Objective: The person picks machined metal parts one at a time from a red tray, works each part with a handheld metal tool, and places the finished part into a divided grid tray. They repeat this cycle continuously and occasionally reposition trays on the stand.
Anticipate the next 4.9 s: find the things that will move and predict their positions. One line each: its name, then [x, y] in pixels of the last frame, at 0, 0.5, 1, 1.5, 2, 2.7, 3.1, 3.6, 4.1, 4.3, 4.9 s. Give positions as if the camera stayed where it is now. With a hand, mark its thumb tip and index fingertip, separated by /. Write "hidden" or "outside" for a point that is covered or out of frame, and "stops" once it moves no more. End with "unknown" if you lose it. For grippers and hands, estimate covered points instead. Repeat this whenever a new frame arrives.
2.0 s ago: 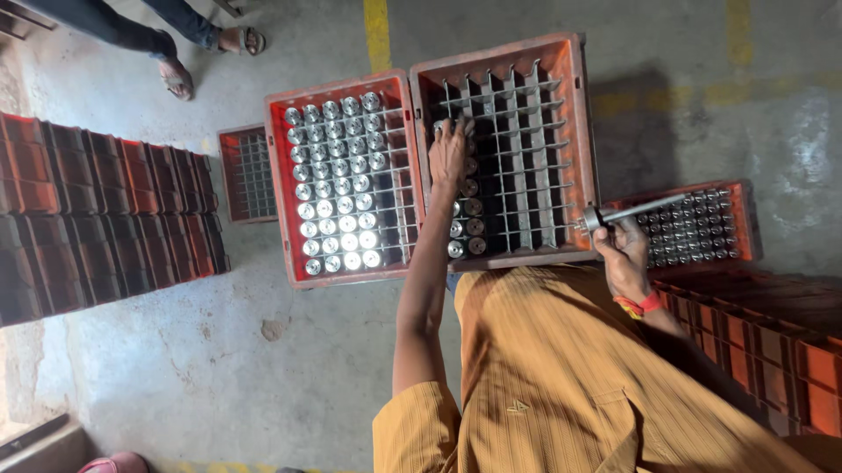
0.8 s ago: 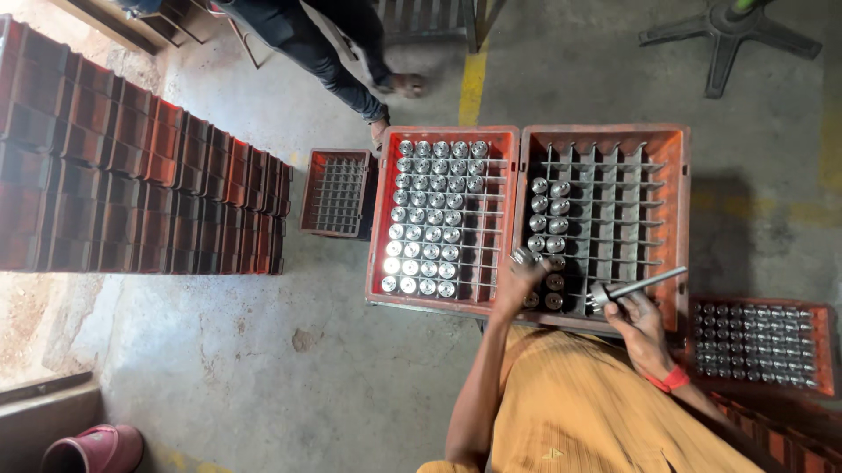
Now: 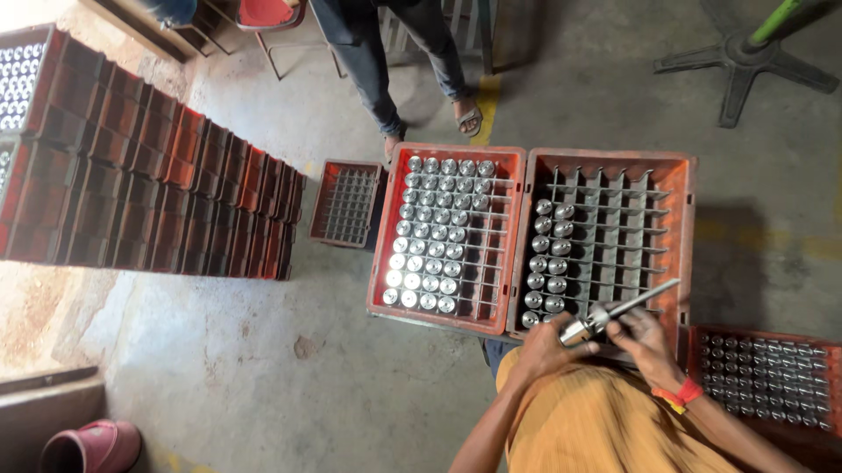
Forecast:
metal gauge tool with long rod handle: [626, 306] [698, 328] [704, 345] [736, 391] [695, 357] [652, 316] [641, 302] [640, 306] [715, 337] [716, 348] [710, 340]
machined steel cylinder: [574, 334] [548, 193] stops
machined steel cylinder: [480, 201] [480, 201] [480, 201] [480, 201] [479, 204] [551, 353] [577, 333] [576, 342] [567, 193] stops
left hand: [595, 346]/[573, 317] [562, 208]/[562, 189] [562, 199]/[567, 181] [498, 244]/[490, 227] [490, 214]/[471, 199] [579, 369]/[561, 351] [585, 343]/[578, 328] [598, 357]/[580, 331] [556, 206]/[565, 173] [568, 210]/[579, 181] [485, 231]/[473, 214]
right hand: [609, 328]/[607, 306] [665, 336]/[670, 322] [669, 353]/[674, 338] [697, 391]/[706, 378] [661, 371]/[667, 355] [628, 342]/[626, 320] [618, 330]/[615, 310] [630, 329]/[625, 309] [679, 345]/[683, 330] [676, 353]/[683, 341] [678, 349]/[681, 338]

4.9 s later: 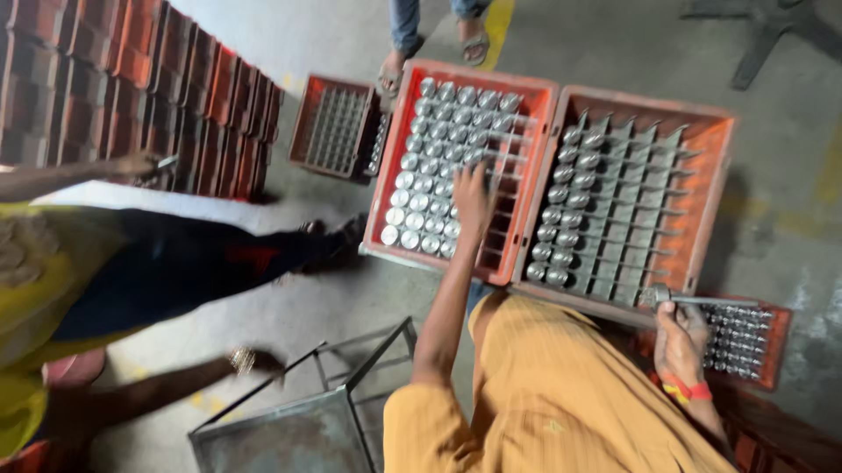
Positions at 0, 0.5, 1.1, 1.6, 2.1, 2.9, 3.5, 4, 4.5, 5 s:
metal gauge tool with long rod handle: [695, 300] [691, 312] [651, 276] [642, 269] [677, 278] [662, 281] [639, 289] [635, 298] [724, 322] [696, 333]
machined steel cylinder: [503, 122] [502, 122] [540, 276] [553, 299] [569, 305] [564, 308] [579, 307] [584, 317] [571, 193] [575, 117]
left hand: [496, 174]/[486, 154] [505, 116]/[501, 93] [554, 280]/[541, 267] [568, 314]/[554, 296] [578, 317]/[569, 299] [572, 317]/[563, 303] [588, 323]/[580, 304] [598, 339]/[592, 313] [584, 200]/[562, 173] [557, 172]/[561, 147]
right hand: [663, 306]/[668, 296] [659, 315]/[664, 307] [623, 294]/[627, 277] [619, 290]/[619, 270] [650, 290]/[654, 277] [638, 290]/[638, 279] [611, 309]/[613, 286] [610, 324]/[611, 299] [686, 324]/[698, 313] [659, 335]/[667, 322]

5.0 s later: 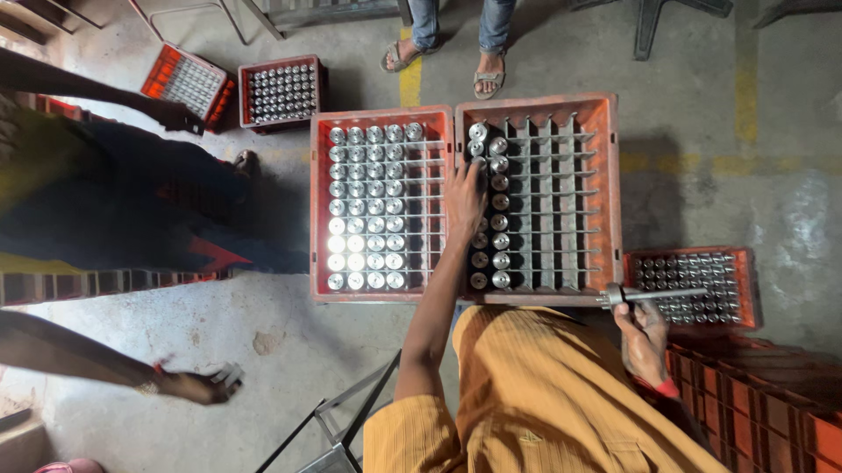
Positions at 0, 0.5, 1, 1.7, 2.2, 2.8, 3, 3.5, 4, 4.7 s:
metal gauge tool with long rod handle: [649, 296] [644, 305] [629, 296] [555, 265] [578, 267] [582, 266] [651, 252] [662, 304] [636, 263] [584, 260]
machined steel cylinder: [413, 131] [413, 131] [428, 200] [515, 300] [528, 295] [540, 301] [510, 258] [496, 129] stops
left hand: [480, 180]/[476, 157] [428, 133]/[404, 115] [454, 199]/[431, 186] [530, 305]/[518, 298] [537, 305]/[527, 293] [557, 317]/[541, 294] [534, 267]/[512, 248] [496, 142]/[506, 99] [457, 248]/[438, 234] [254, 188]/[210, 169]
right hand: [618, 306]/[621, 292] [615, 316]/[620, 303] [603, 305]/[605, 293] [539, 295]/[535, 272] [557, 287]/[556, 268] [570, 294]/[566, 271] [616, 270]/[624, 255] [630, 311]/[635, 298] [609, 272]/[615, 271] [572, 258]/[582, 259]

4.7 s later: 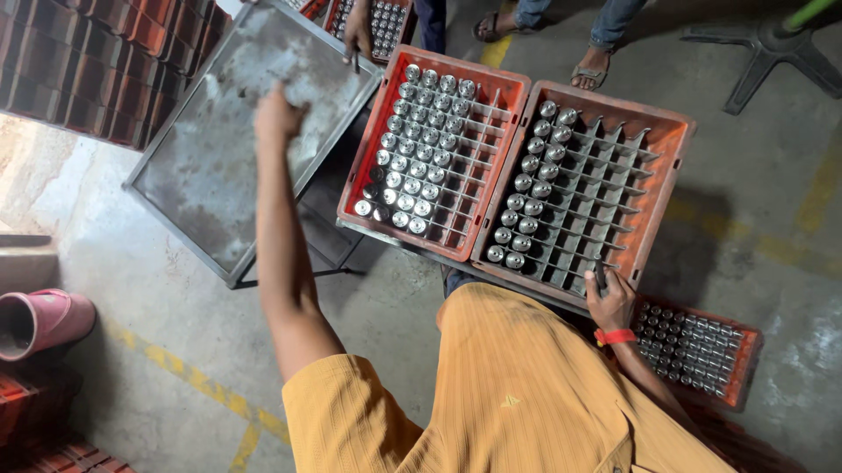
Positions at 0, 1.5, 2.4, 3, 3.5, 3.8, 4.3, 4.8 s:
metal gauge tool with long rod handle: [600, 277] [664, 257] [647, 257] [698, 277] [704, 266] stops
bright red tray of metal parts: [434, 151] [434, 151] [434, 147] [478, 163] stops
faded red divided grid tray: [583, 192] [583, 192] [586, 190] [640, 212] stops
grey metal frame stand: [487, 250] hidden [498, 213] [541, 221] [542, 210] [545, 208] [545, 209] [546, 201]
left hand: [322, 95]/[290, 62] [505, 279]/[518, 280] [514, 272]/[529, 264] [561, 297]/[565, 287] [563, 285]/[560, 274] stops
right hand: [589, 272]/[598, 276] [642, 241]/[646, 274] [630, 229]/[635, 244] [670, 240]/[674, 257] [675, 230]/[684, 254] [674, 229]/[683, 253] [672, 231]/[676, 253] [670, 227]/[667, 250]

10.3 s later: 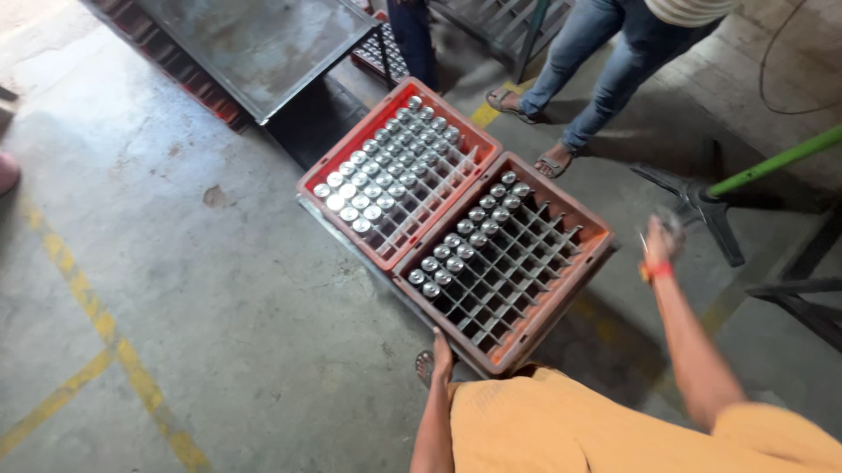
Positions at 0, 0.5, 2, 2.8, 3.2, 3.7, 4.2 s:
metal gauge tool with long rod handle: [662, 234] [529, 127] [658, 389] [577, 328] [580, 315] [569, 309] [565, 305]
left hand: [433, 311]/[450, 312] [442, 323]/[433, 328] [417, 272]/[405, 257] [458, 240]/[440, 223] [452, 239]/[433, 220] [443, 238]/[424, 218] [438, 235]/[420, 218]
right hand: [648, 200]/[650, 192] [532, 146]/[512, 108] [638, 348]/[642, 380] [552, 293]/[566, 307] [548, 291]/[567, 308] [541, 296]/[550, 312] [537, 294]/[554, 311]

